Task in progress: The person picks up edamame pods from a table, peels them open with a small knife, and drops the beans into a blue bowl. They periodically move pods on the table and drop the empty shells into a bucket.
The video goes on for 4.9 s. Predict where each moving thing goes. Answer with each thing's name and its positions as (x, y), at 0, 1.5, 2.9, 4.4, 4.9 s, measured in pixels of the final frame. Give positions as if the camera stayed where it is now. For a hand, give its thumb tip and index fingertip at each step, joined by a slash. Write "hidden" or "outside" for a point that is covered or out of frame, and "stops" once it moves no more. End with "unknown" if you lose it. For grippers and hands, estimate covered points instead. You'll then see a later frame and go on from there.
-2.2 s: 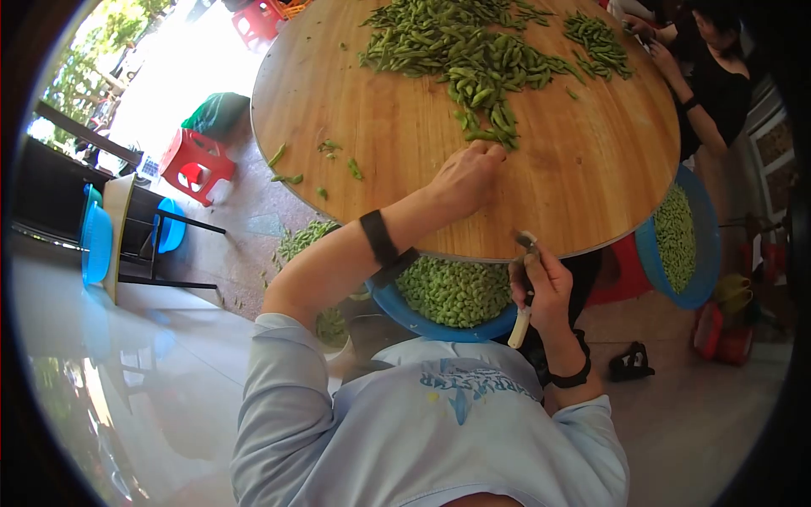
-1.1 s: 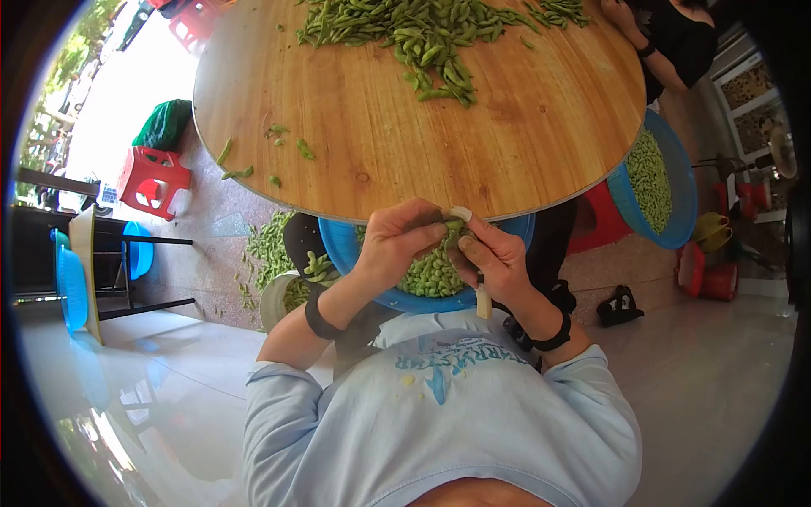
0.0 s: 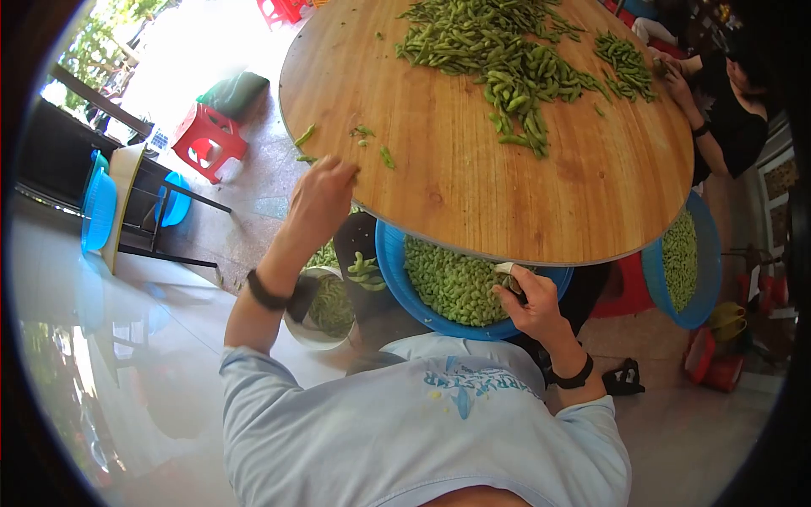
small knife with cream handle: (516, 286) (542, 278) (544, 303) (527, 287) (527, 295)
green edamame pod: hidden (527, 213) (521, 243) (504, 275) (498, 283)
left hand: (349, 184)/(354, 176) (521, 213)/(520, 219) (514, 251)/(517, 237) (485, 292)/(502, 278) (485, 304)/(494, 270)
right hand: (497, 291)/(503, 270) (550, 235)/(536, 210) (543, 252)/(531, 245) (512, 285)/(515, 273) (512, 299)/(517, 289)

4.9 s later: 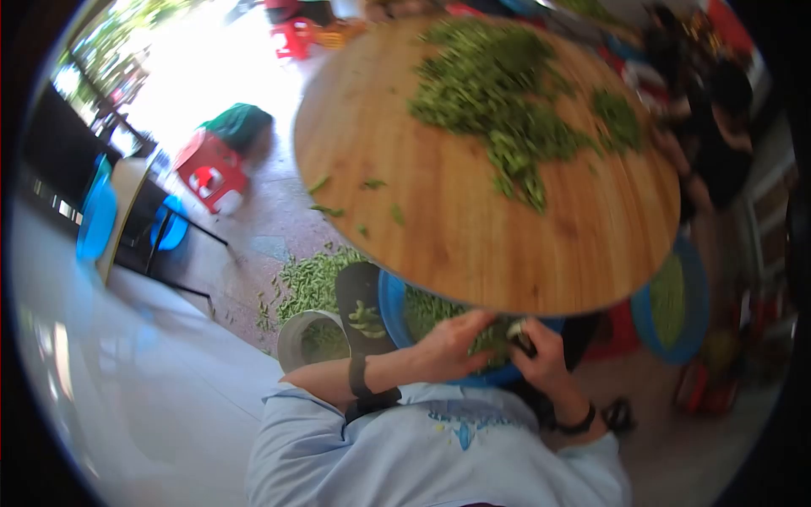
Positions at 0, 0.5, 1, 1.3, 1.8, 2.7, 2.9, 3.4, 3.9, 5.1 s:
small knife with cream handle: (525, 342) (536, 334) (547, 336) (547, 334) (545, 352) (531, 337) (534, 320) (528, 342) (534, 350) (530, 351)
bunch of edamame pods: (517, 167) (517, 167) (525, 185) (530, 222) (520, 215) stops
green edamame pod: (498, 332) hidden hidden hidden (431, 219) stops
green edamame pod: hidden hidden hidden hidden (556, 247) (528, 284) hidden hidden hidden hidden
left hand: (488, 351)/(496, 320) (471, 223)/(480, 209) (542, 182)/(531, 152) (535, 213)/(532, 187) (539, 248)/(555, 244) (516, 285)/(522, 279) (495, 255)/(501, 241) (505, 295)/(507, 293) (510, 304)/(513, 298) (511, 302)/(513, 294)
right hand: (511, 346)/(516, 337) (514, 340)/(520, 327) (527, 338)/(531, 323) (532, 340)/(531, 320) (544, 324)/(534, 305) (539, 302)/(525, 272) (542, 286)/(537, 255) (535, 304)/(521, 283) (536, 315)/(520, 293) (535, 311)/(522, 303)

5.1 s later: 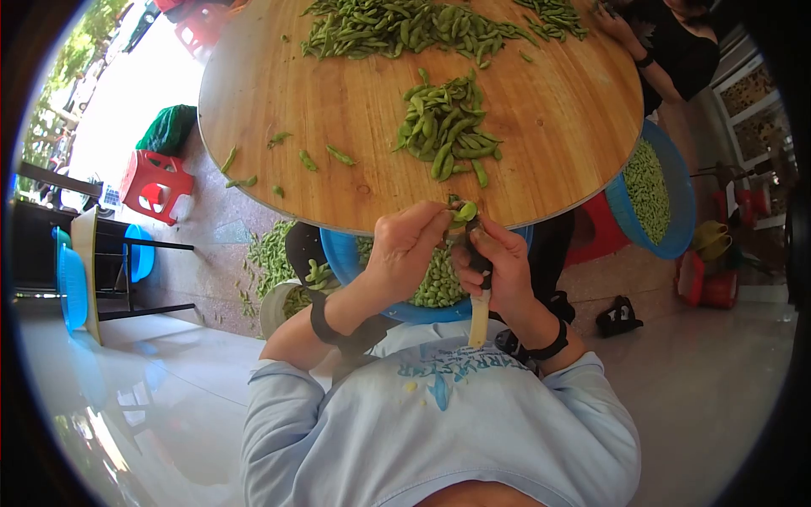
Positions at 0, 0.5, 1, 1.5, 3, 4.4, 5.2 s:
small knife with cream handle: (484, 281) (484, 262) (481, 277) (472, 279) (468, 247) (483, 284) (493, 273)
green edamame pod: (465, 213) (466, 249) hidden hidden hidden hidden hidden
green edamame pod: hidden hidden hidden hidden (451, 227) (457, 227) (435, 213)
left hand: (445, 227)/(446, 216) (456, 267)/(462, 252) (457, 225)/(474, 204) (401, 175)/(406, 158) (451, 222)/(455, 226) (447, 235)/(450, 227) (424, 218)/(427, 209)
right hand: (478, 232)/(460, 226) (471, 259)/(477, 233) (468, 275)/(470, 263) (465, 281)/(459, 265) (469, 243)/(460, 218) (471, 246)/(453, 214) (481, 245)/(474, 225)

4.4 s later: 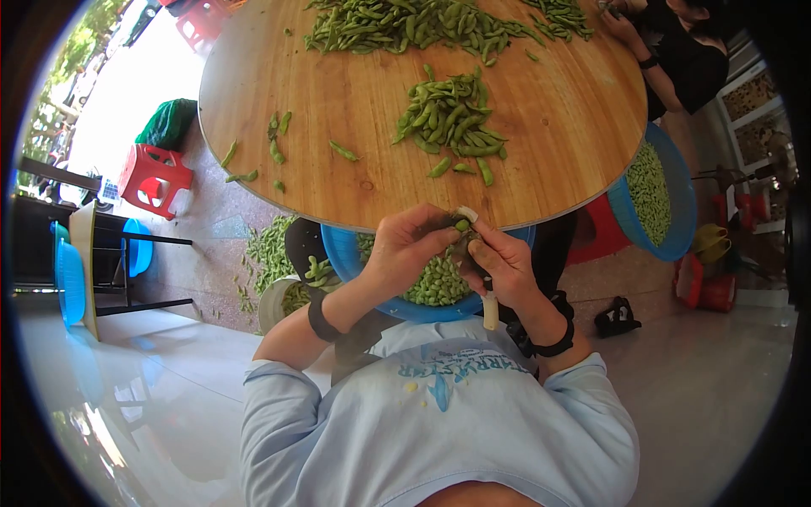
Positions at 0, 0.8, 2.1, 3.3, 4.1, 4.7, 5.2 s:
small knife with cream handle: (488, 284) (497, 273) (498, 308) (477, 276) (479, 262) (474, 260) (480, 272)
green edamame pod: (463, 226) (440, 211) hidden hidden hidden hidden hidden
green edamame pod: (440, 167) (440, 167) (449, 163) (449, 223) (446, 235) hidden hidden
left hand: (453, 234)/(455, 225) (429, 216)/(433, 206) (439, 172)/(435, 149) (438, 223)/(440, 212) (442, 244)/(444, 238) (450, 263)/(452, 257) (450, 270)/(454, 261)
right hand: (477, 245)/(459, 212) (485, 244)/(479, 224) (489, 260)/(468, 266) (469, 238)/(450, 213) (467, 251)/(454, 241) (467, 268)/(474, 250) (457, 277)/(464, 268)

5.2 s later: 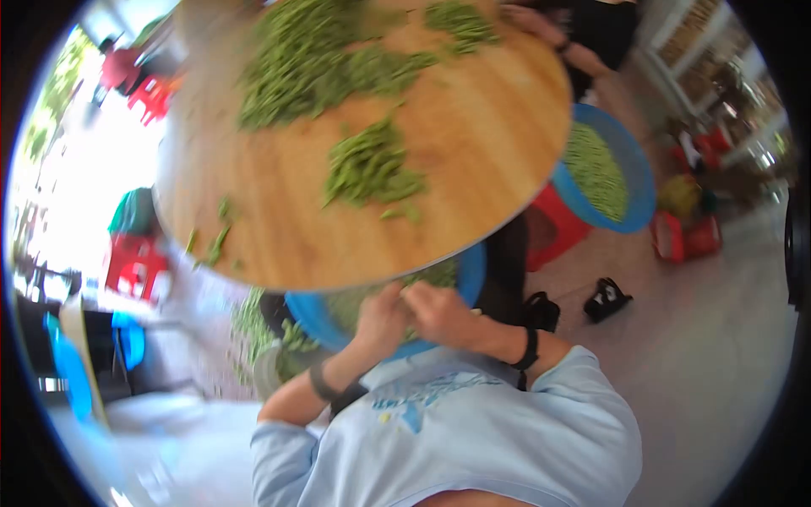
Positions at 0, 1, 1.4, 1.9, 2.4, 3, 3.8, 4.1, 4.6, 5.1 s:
small knife with cream handle: (424, 305) (443, 320) (445, 319) (443, 317) (418, 306) (464, 293) (429, 304) (436, 310) (440, 315) (439, 325)
green edamame pod: hidden (414, 299) (411, 301) (349, 280) (286, 257) (252, 237) stops
green edamame pod: (412, 213) (412, 213) (412, 213) (412, 213) (412, 213) (436, 202) (400, 255) (399, 264) (399, 271) (409, 295)
left hand: (402, 309)/(404, 299) (400, 318)/(406, 309) (398, 308)/(392, 292) (397, 312)/(393, 295) (297, 283)/(303, 264) (427, 216)/(436, 200) (378, 261)/(391, 255) (384, 272)/(386, 257) (392, 292)/(384, 283) (402, 317)/(401, 304)
right hand: (409, 314)/(412, 305) (413, 297)/(409, 301) (414, 298)/(411, 299) (412, 297)/(416, 301) (402, 314)/(398, 299) (462, 260)/(448, 234) (414, 264)/(394, 247) (415, 268)/(395, 265) (414, 286)/(402, 277) (412, 309)/(406, 302)

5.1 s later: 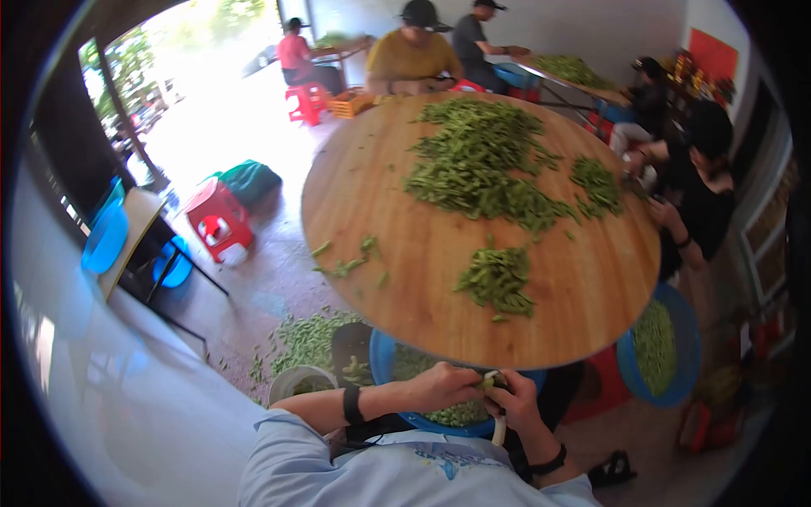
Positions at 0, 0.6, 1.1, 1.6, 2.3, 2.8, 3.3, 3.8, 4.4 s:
small knife with cream handle: (501, 411) (489, 389) (484, 393) (499, 389) (494, 415) (501, 406) (492, 400) (494, 402) (511, 398)
green edamame pod: (488, 382) (474, 382) hidden hidden (400, 271) stops
short green edamame pod: (499, 318) (499, 318) (499, 318) (499, 318) (500, 311) (492, 333) (483, 358) (481, 364) hidden
left hand: (475, 394)/(479, 385) (467, 390)/(464, 389) (464, 393)/(462, 393) (463, 390)/(475, 378) (502, 326)/(508, 317) (471, 341)/(480, 332) (474, 363)/(475, 352) (470, 365)/(475, 360) (428, 317)/(443, 302)
right hand: (488, 391)/(486, 384) (477, 387)/(483, 380) (475, 395)/(477, 387) (491, 391)/(497, 382) (487, 388)/(479, 390) (499, 380)/(488, 373) (492, 371)/(479, 352) (489, 377)/(479, 357) (509, 379)/(505, 364)

